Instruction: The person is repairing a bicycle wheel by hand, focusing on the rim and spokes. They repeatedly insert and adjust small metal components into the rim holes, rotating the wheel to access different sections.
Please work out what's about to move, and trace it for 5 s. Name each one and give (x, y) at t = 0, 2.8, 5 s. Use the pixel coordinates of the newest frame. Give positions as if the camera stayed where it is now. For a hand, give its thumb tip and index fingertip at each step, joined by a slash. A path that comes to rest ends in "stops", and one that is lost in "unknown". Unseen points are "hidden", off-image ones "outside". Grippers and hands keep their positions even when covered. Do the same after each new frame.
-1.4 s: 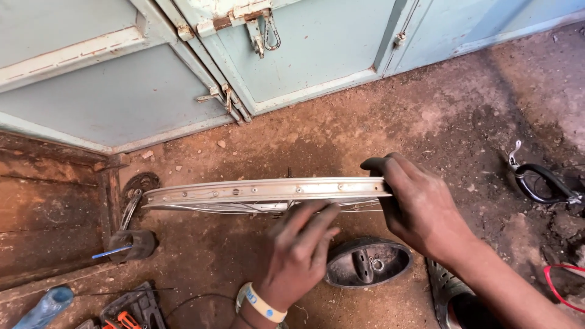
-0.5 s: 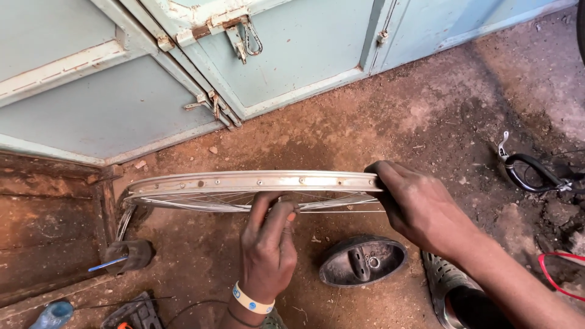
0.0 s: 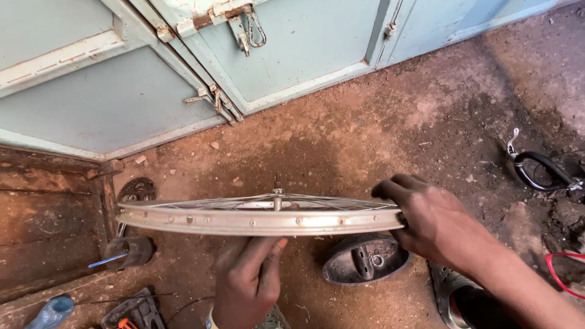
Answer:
silver spoked bicycle wheel without tire: (272, 212) (306, 259) (307, 263)
right hand: (402, 228)/(377, 199) (345, 243)/(342, 237) (386, 250)/(365, 241)

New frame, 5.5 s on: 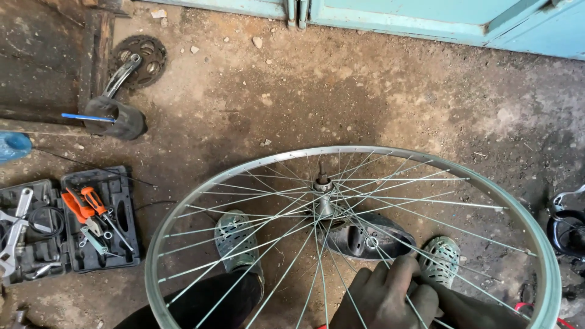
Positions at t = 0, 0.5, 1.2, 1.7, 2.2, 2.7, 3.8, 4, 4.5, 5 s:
silver spoked bicycle wheel without tire: (334, 222) (333, 218) (460, 186) (533, 216) (538, 218) (542, 218) (507, 204) (498, 193) (458, 179) (425, 154)
left hand: (421, 291)/(419, 278) (460, 319)/(435, 275) (510, 195)/(479, 214) (557, 218)/(571, 206) (528, 227)/(558, 224) (524, 225)/(518, 230) (513, 209)/(518, 213) (504, 189)/(514, 192) (478, 181)/(496, 181) (428, 147)/(459, 131)

